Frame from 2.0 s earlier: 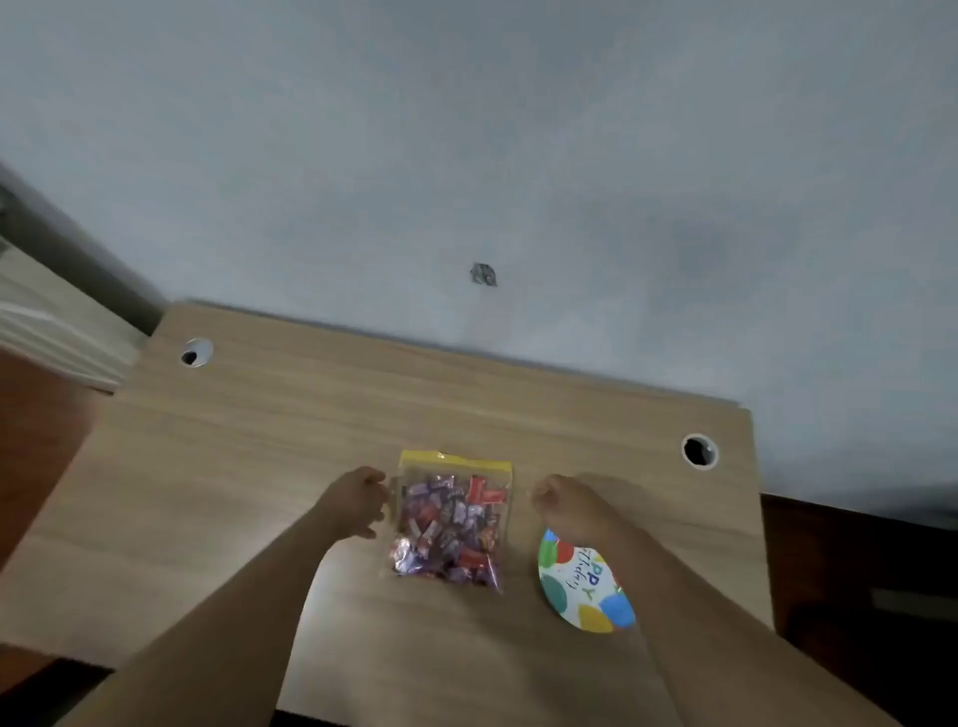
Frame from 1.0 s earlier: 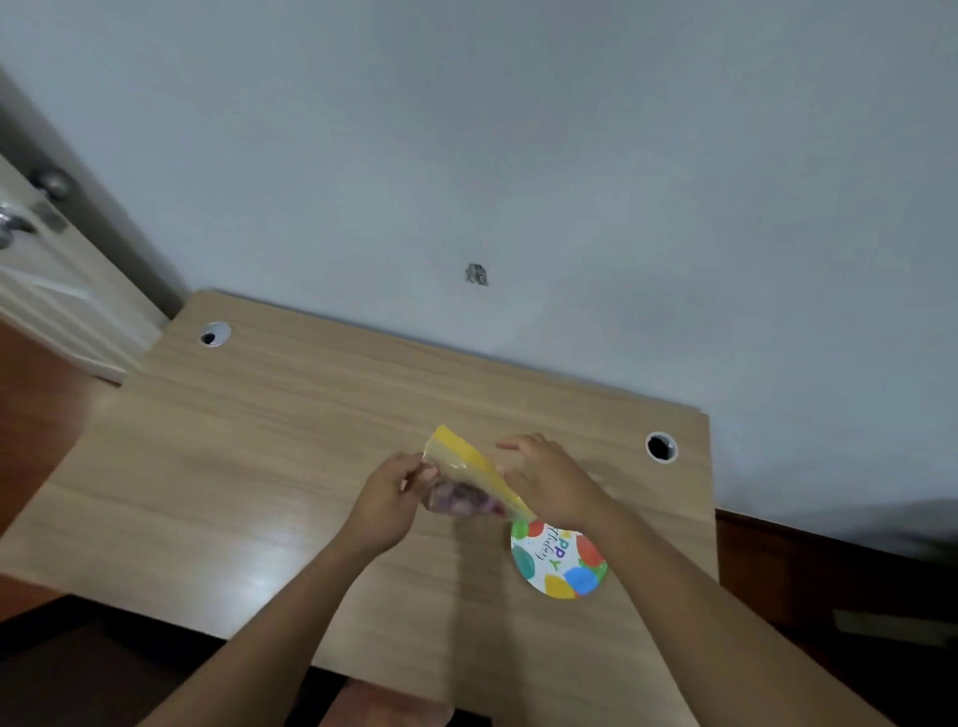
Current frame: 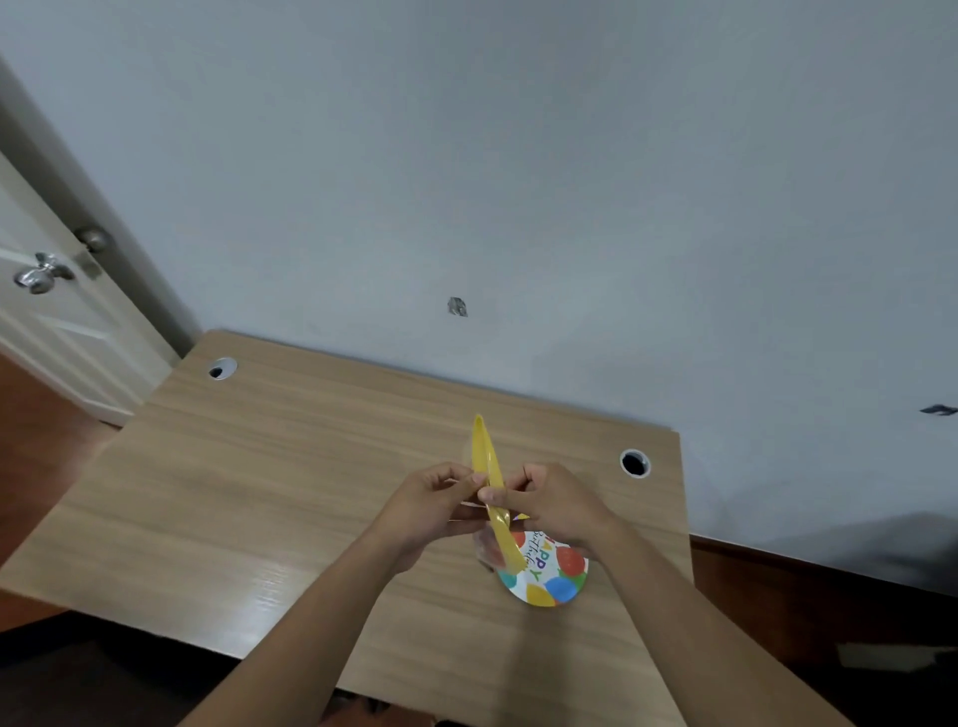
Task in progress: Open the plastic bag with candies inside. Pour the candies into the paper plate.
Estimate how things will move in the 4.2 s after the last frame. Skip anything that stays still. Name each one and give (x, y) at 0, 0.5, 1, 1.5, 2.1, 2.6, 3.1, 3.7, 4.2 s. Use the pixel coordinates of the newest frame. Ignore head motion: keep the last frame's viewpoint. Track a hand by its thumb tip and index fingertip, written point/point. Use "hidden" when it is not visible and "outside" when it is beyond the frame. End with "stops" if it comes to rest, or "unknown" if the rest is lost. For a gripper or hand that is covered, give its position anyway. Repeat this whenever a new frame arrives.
clear zip bag with yellow seal: (495, 507) (507, 505) (499, 489) (500, 496) (548, 535) (560, 524) (551, 567) (542, 607) (542, 615)
pile of wrapped candies: (491, 543) (511, 546) (506, 528) (500, 495) (551, 523) (551, 561) (549, 612) (542, 638) (544, 639)
left hand: (482, 477)/(483, 494) (486, 481)/(492, 500) (477, 476)/(483, 485) (443, 497)/(431, 499) (477, 574)/(494, 479) (524, 525)/(535, 527) (527, 552)/(530, 536) (530, 581)/(527, 570) (532, 591)/(532, 589)
right hand: (480, 500)/(502, 502) (494, 488)/(512, 499) (506, 469)/(509, 491) (550, 453)/(560, 456) (559, 483)/(576, 481) (635, 447)/(593, 472) (605, 531)/(563, 545) (555, 573)/(541, 577) (554, 578)/(548, 626)

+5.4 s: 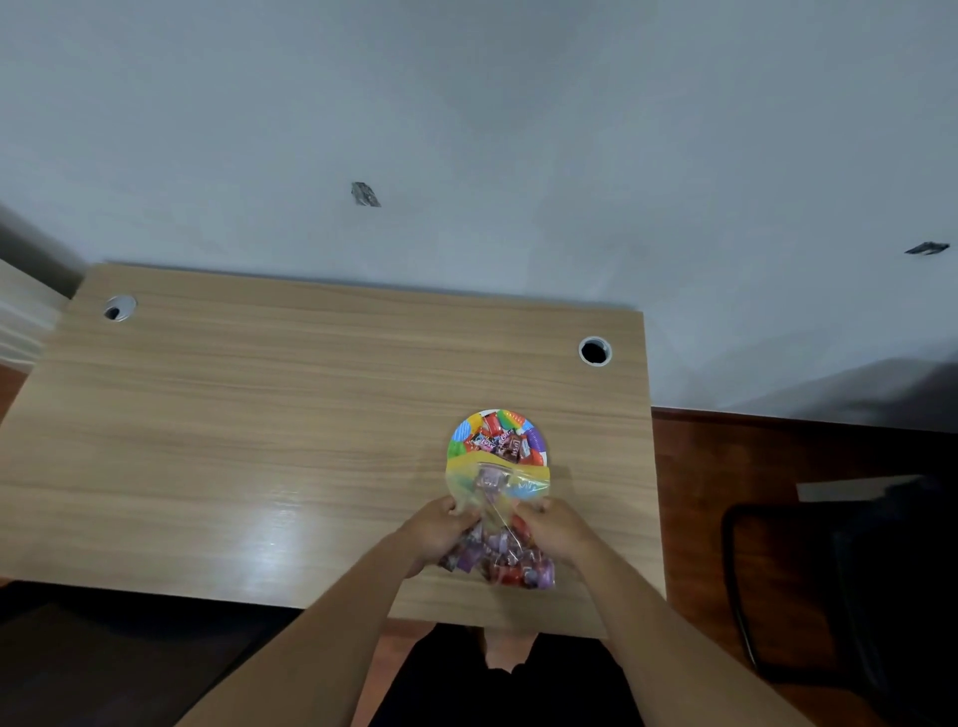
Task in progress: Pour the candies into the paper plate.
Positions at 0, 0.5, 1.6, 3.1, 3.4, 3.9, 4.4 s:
clear zip bag with yellow seal: (498, 520) (497, 528) (497, 527) (501, 505) (497, 473) (487, 399) (446, 347)
pile of wrapped candies: (500, 537) (502, 538) (495, 460) stops
left hand: (481, 505)/(480, 510) (484, 527)/(478, 527) (482, 530)/(475, 534) (479, 498)/(479, 494) (462, 476)/(465, 465) (423, 362)/(429, 375) (418, 301)/(419, 319)
right hand: (519, 502)/(521, 526) (516, 511)/(512, 536) (509, 518)/(513, 532) (517, 502)/(520, 505) (524, 479)/(529, 489) (522, 417)/(522, 425) (494, 342)/(523, 274)

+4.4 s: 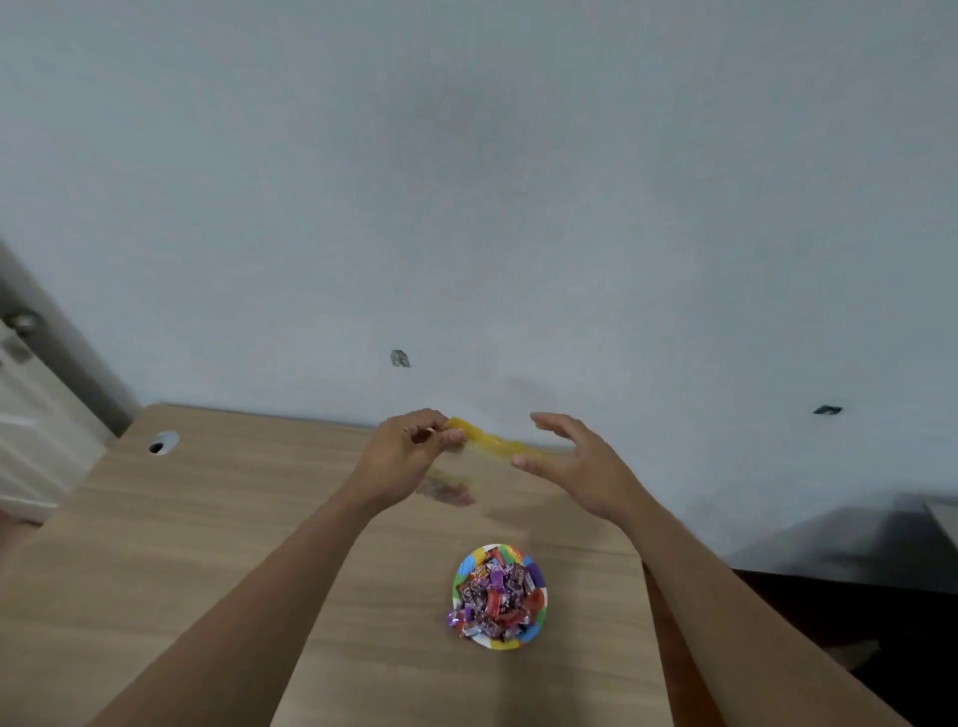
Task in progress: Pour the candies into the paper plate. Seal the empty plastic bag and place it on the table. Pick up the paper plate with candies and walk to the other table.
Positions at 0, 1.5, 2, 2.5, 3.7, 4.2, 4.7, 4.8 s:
clear zip bag with yellow seal: (476, 466) (464, 479) (452, 447) (428, 444) (360, 573) (376, 545) (369, 547) (369, 547)
left hand: (458, 432)/(457, 444) (439, 415)/(439, 429) (396, 389)/(401, 401) (352, 391)/(357, 404) (282, 532)/(290, 539) (342, 539)/(345, 544) (462, 640)/(443, 622) (464, 637)/(444, 622)
right hand: (515, 460)/(530, 416) (448, 426)/(468, 432) (457, 421)/(473, 428) (468, 441)/(486, 452) (403, 546)/(414, 552) (482, 536)/(479, 535) (558, 600)/(556, 604) (562, 608)/(555, 610)

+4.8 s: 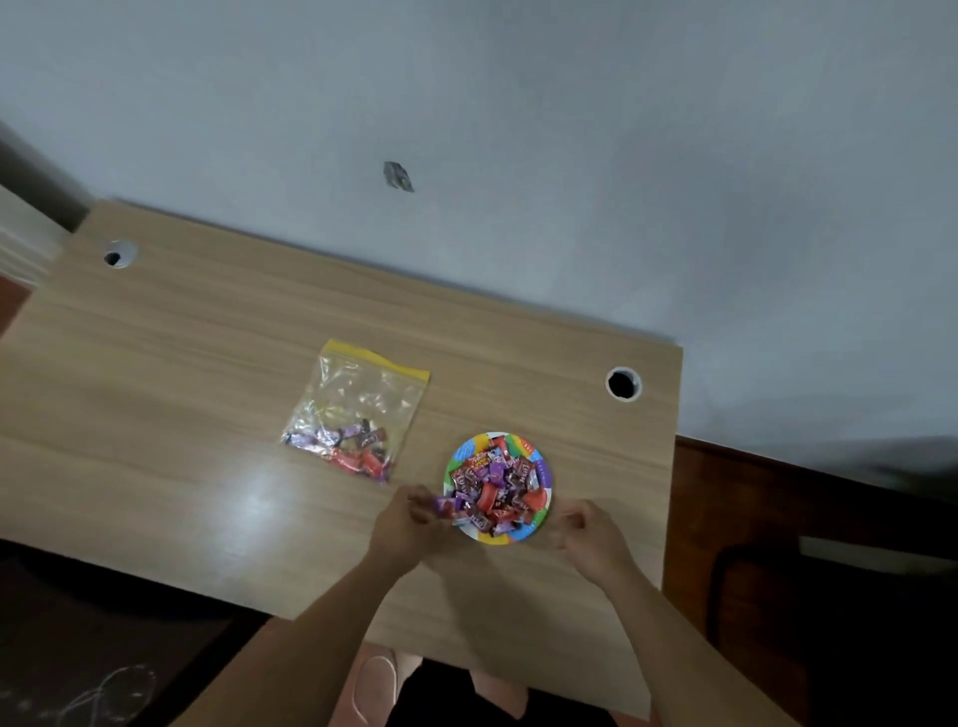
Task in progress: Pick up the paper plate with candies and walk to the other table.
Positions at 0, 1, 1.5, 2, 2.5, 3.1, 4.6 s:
colorful birthday paper plate: (497, 489) (500, 485) (506, 496) (553, 508) (673, 631) outside outside
pile of wrapped candies: (494, 489) (498, 485) (504, 495) (550, 505) (668, 624) outside outside
left hand: (448, 534)/(429, 511) (452, 496)/(450, 503) (455, 501)/(450, 506) (502, 494)/(487, 503) (630, 620)/(617, 594) outside outside
right hand: (564, 524)/(556, 522) (550, 508)/(548, 507) (561, 529)/(558, 531) (601, 565)/(599, 567) (734, 726)/outside outside outside

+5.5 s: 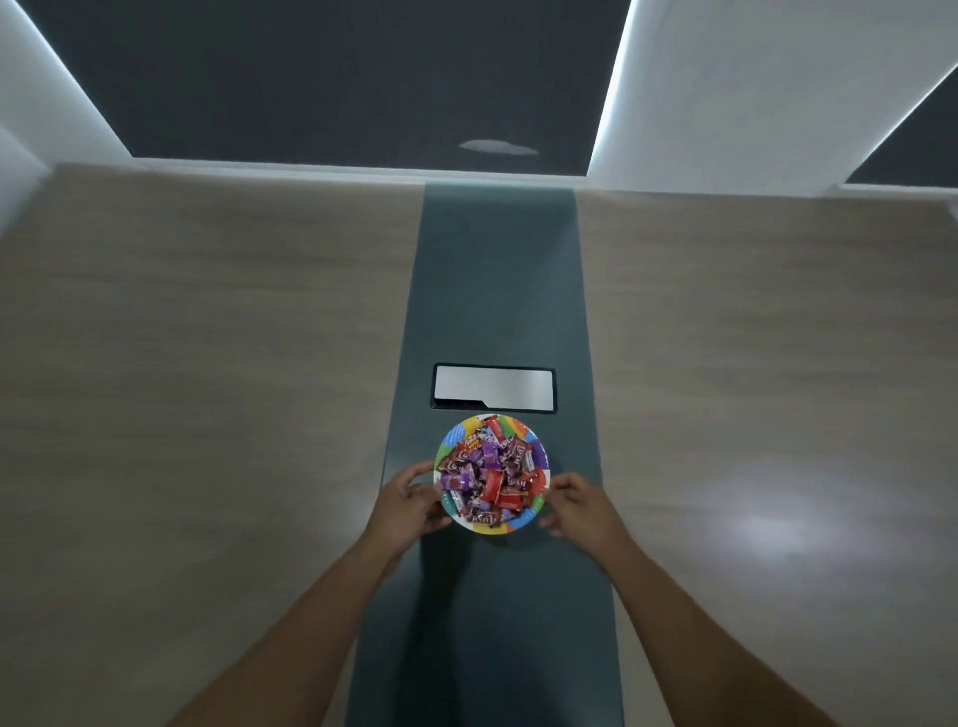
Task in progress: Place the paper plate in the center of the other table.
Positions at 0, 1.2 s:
colorful birthday paper plate: (493, 474) (497, 391)
pile of wrapped candies: (491, 474) (497, 392)
left hand: (447, 484)/(445, 470) (447, 396)/(447, 397)
right hand: (544, 490)/(547, 497) (547, 413)/(547, 411)

